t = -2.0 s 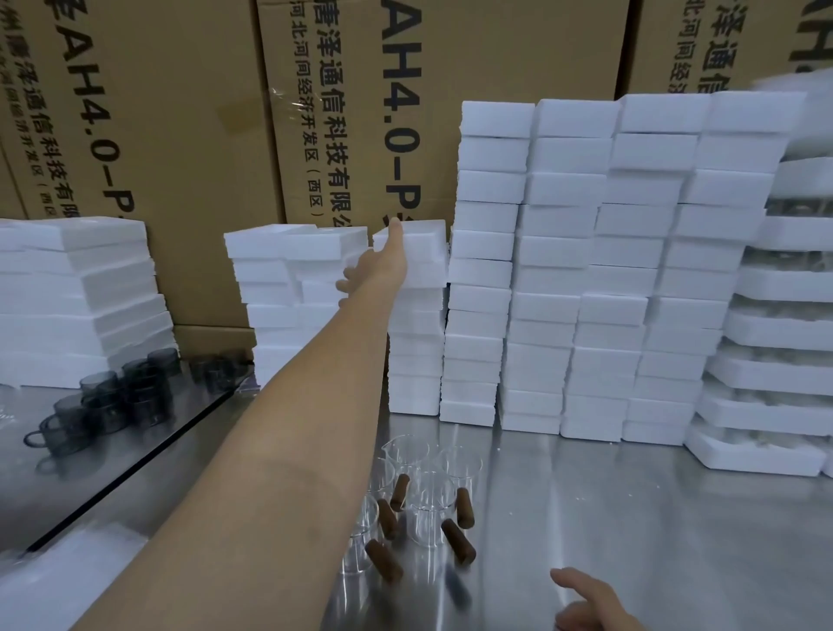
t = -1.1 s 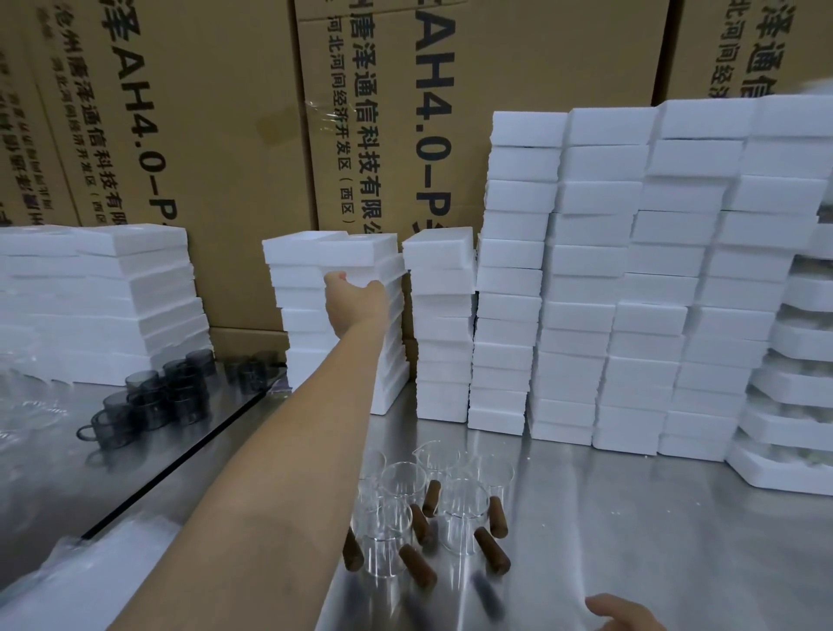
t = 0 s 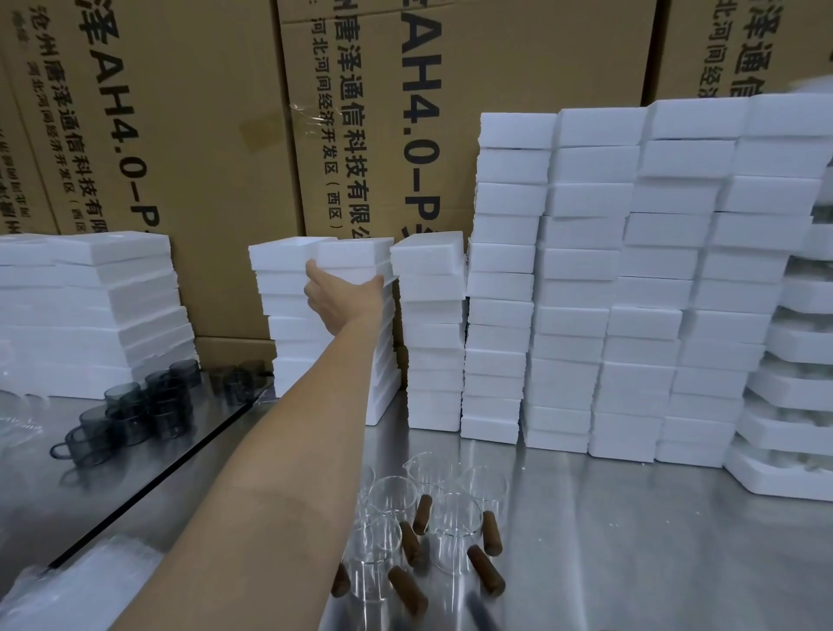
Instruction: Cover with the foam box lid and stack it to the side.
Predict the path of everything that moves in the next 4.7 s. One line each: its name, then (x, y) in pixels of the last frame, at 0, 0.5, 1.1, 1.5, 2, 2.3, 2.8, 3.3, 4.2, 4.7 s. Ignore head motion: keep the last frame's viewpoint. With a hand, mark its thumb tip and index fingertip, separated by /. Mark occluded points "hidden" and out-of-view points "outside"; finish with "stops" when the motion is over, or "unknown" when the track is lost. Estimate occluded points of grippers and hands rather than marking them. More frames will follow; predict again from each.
white foam box base: hidden hidden (456, 477) outside outside outside outside outside stops
white foam box lid: hidden hidden (459, 578) outside outside stops

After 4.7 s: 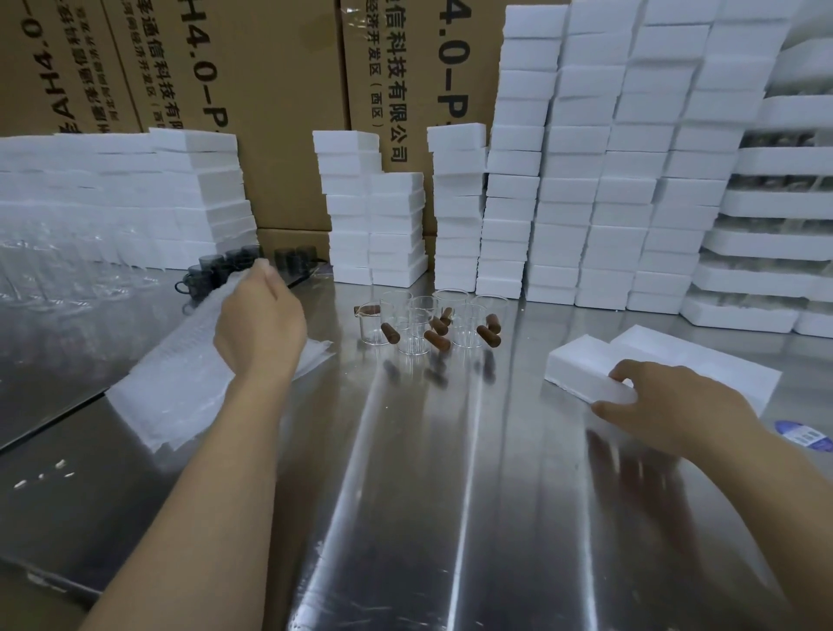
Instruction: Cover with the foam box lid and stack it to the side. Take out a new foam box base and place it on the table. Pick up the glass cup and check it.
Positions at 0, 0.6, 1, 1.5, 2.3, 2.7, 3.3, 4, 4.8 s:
white foam box base: (596, 372) (614, 375) (617, 372) (649, 377) (684, 388) stops
bubble wrap pouch: (195, 345) (500, 450) (521, 466) (504, 459) stops
glass cup with wooden handle: (375, 329) (375, 329) (375, 329) (375, 329) (365, 314) (490, 239) (546, 268) (538, 279) (520, 315)
left hand: (254, 266)/(272, 294) (554, 463)/(571, 427) (552, 402)/(531, 404) (365, 318)/(355, 348) (370, 312)/(381, 329) (490, 297)/(498, 311) (535, 328)/(558, 344) (506, 318)/(530, 328) (515, 341)/(509, 266)
right hand: (595, 396)/(608, 372) (619, 395)/(624, 375) (619, 392)/(630, 371) (546, 391)/(554, 363) (558, 390)/(567, 364) (539, 335)/(531, 332) (543, 321)/(519, 319) (550, 324)/(570, 316) (566, 329)/(567, 310)

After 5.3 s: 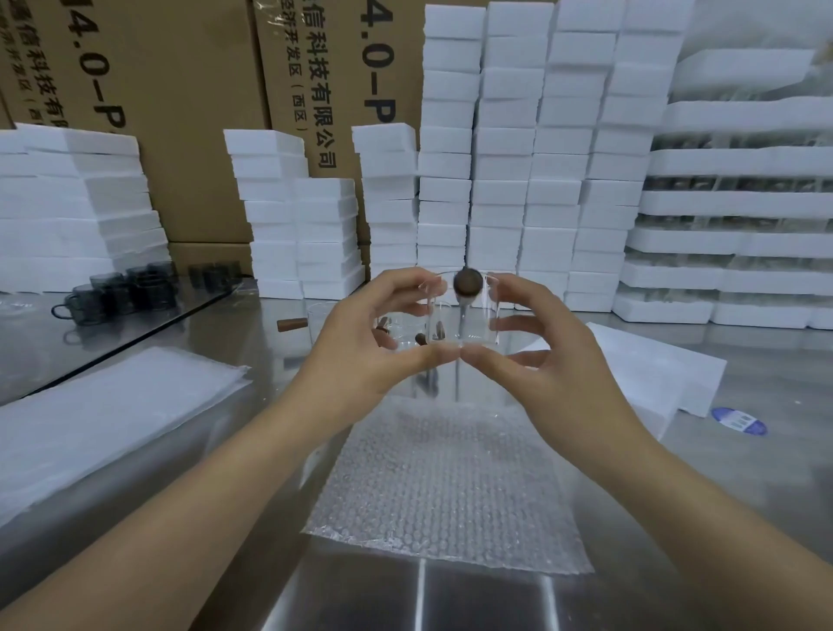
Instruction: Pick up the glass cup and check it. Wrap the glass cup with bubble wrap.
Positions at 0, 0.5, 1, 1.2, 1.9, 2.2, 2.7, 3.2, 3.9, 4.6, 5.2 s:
bubble wrap pouch: (448, 483) (448, 483) (448, 483) (448, 483) (448, 483) (448, 483) (446, 479) (433, 401) (433, 387) (488, 319) (491, 344)
glass cup with wooden handle: (462, 310) (463, 326) (445, 309) (447, 311) (463, 348) (459, 345) (543, 302) (498, 314) (466, 338) (488, 306) (474, 327)
left hand: (459, 344)/(439, 279) (465, 363)/(436, 247) (463, 357)/(426, 289) (469, 355)/(438, 296) (469, 344)/(452, 302) (450, 332)/(438, 308) (566, 464)/(537, 392) (431, 317)/(440, 288) (411, 305)/(419, 270) (472, 312)/(474, 244) (461, 354)/(443, 298)
right hand: (464, 345)/(490, 274) (462, 365)/(486, 294) (467, 361)/(485, 290) (469, 350)/(478, 304) (450, 380)/(467, 318) (473, 369)/(481, 383) (548, 322)/(535, 334) (515, 340)/(506, 363) (493, 358)/(487, 383) (499, 354)/(494, 342) (478, 380)/(463, 365)

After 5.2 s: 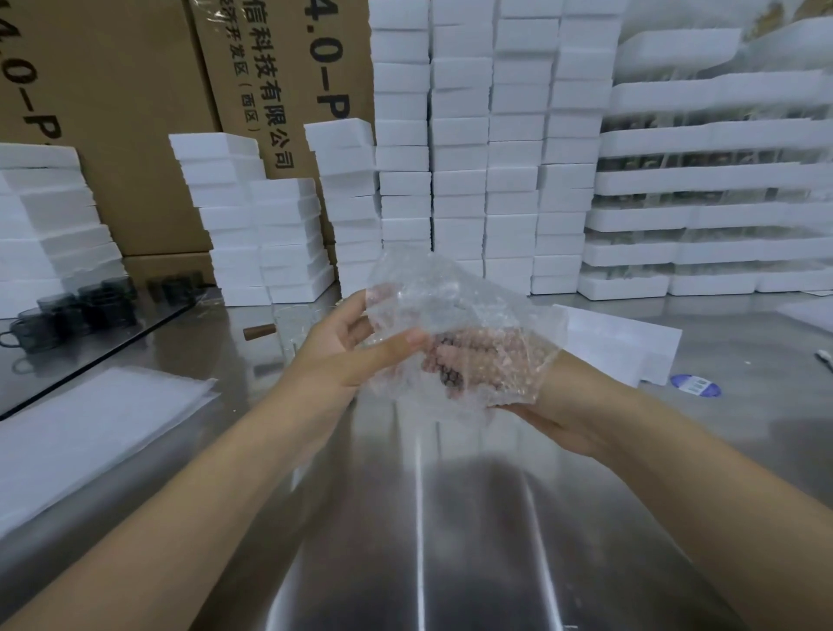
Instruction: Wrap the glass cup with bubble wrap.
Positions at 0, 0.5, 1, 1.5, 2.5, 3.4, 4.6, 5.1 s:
bubble wrap pouch: (456, 334) (456, 350) (468, 359) (444, 347) (433, 336) (428, 345) (391, 337) (400, 342)
glass cup with wooden handle: (436, 319) (421, 327) (416, 334) (399, 331) (397, 345) (413, 363) (389, 337) (406, 350)
left hand: (424, 347)/(405, 292) (422, 330)/(399, 277) (423, 320)/(423, 301) (402, 305)/(406, 313) (398, 307)/(401, 321) (414, 309)/(441, 331) (372, 282)/(405, 307) (410, 308)/(424, 331)
right hand: (445, 371)/(429, 358) (463, 396)/(451, 387) unknown

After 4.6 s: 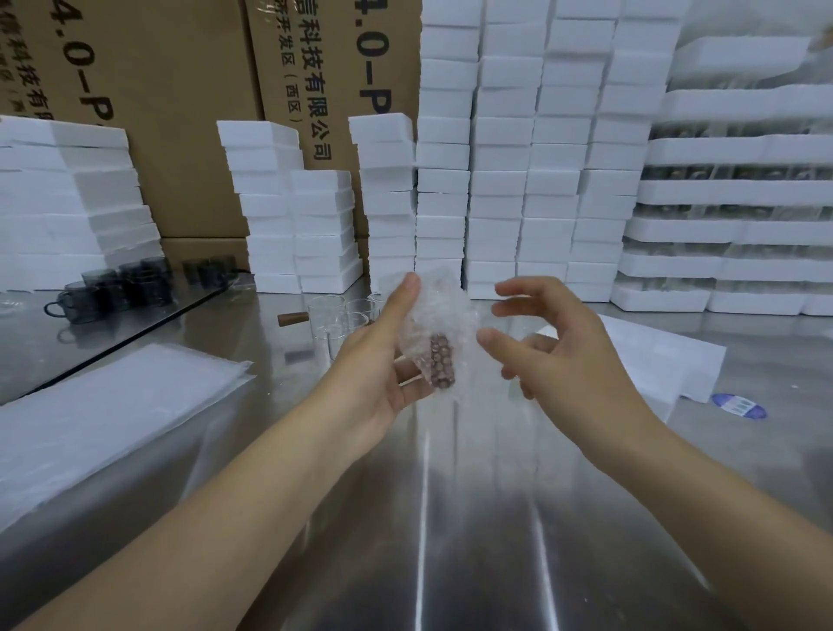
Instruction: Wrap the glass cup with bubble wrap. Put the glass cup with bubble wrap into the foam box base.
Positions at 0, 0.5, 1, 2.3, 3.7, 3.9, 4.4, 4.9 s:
white foam box base: (642, 377) (642, 377) (642, 377) (485, 418) (494, 415) stops
white foam box lid: (666, 354) (666, 354) (666, 354) (666, 354) (526, 274) (493, 273) (506, 283) (498, 305)
bubble wrap pouch: (440, 332) (449, 338) (448, 317) (467, 359) (483, 381) stops
glass cup with wooden handle: (436, 332) (450, 347) (451, 321) (471, 359) (487, 381) stops
left hand: (422, 276)/(448, 304) (458, 305)/(464, 329) (460, 303)/(455, 305) (482, 391)/(457, 334) (465, 347)/(416, 249) (455, 348)/(441, 274) (400, 255)/(445, 330) (380, 274)/(401, 303)
right hand: (484, 327)/(497, 293) (471, 368)/(456, 350) (478, 339)/(492, 319) (500, 440)/(496, 419) (561, 311)/(549, 288) (532, 312)/(520, 286) (556, 289)/(593, 200) (571, 277)/(556, 284)

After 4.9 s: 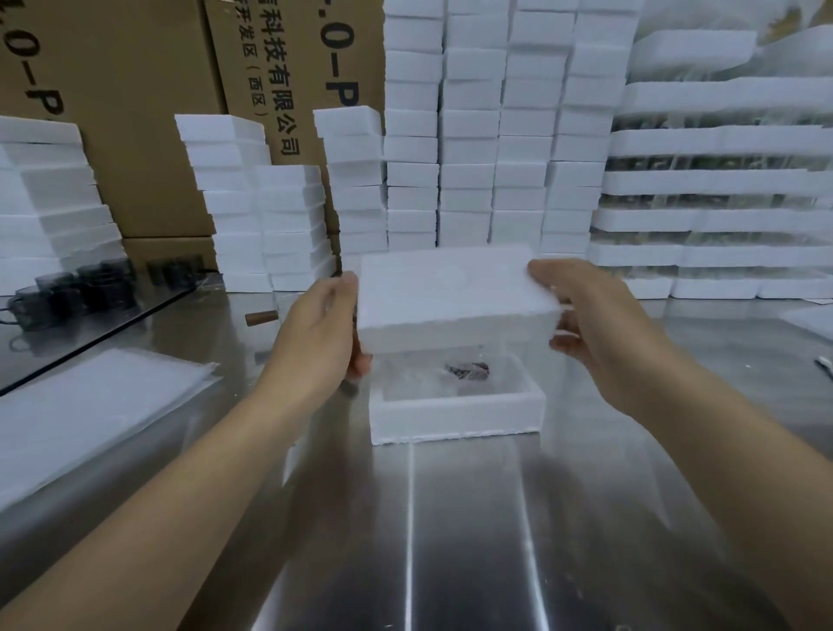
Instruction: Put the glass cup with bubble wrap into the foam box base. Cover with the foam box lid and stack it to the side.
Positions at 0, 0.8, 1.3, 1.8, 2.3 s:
white foam box lid: (457, 297) (458, 334) (457, 358) (457, 358) (443, 345)
left hand: (343, 269)/(366, 298) (370, 287)/(394, 302) (388, 319)/(386, 308) (394, 326)/(389, 374) (375, 261)/(396, 260)
right hand: (531, 267)/(519, 274) (518, 301)/(513, 324) (517, 336)/(517, 352) (515, 338)/(505, 364) (515, 319)/(487, 295)

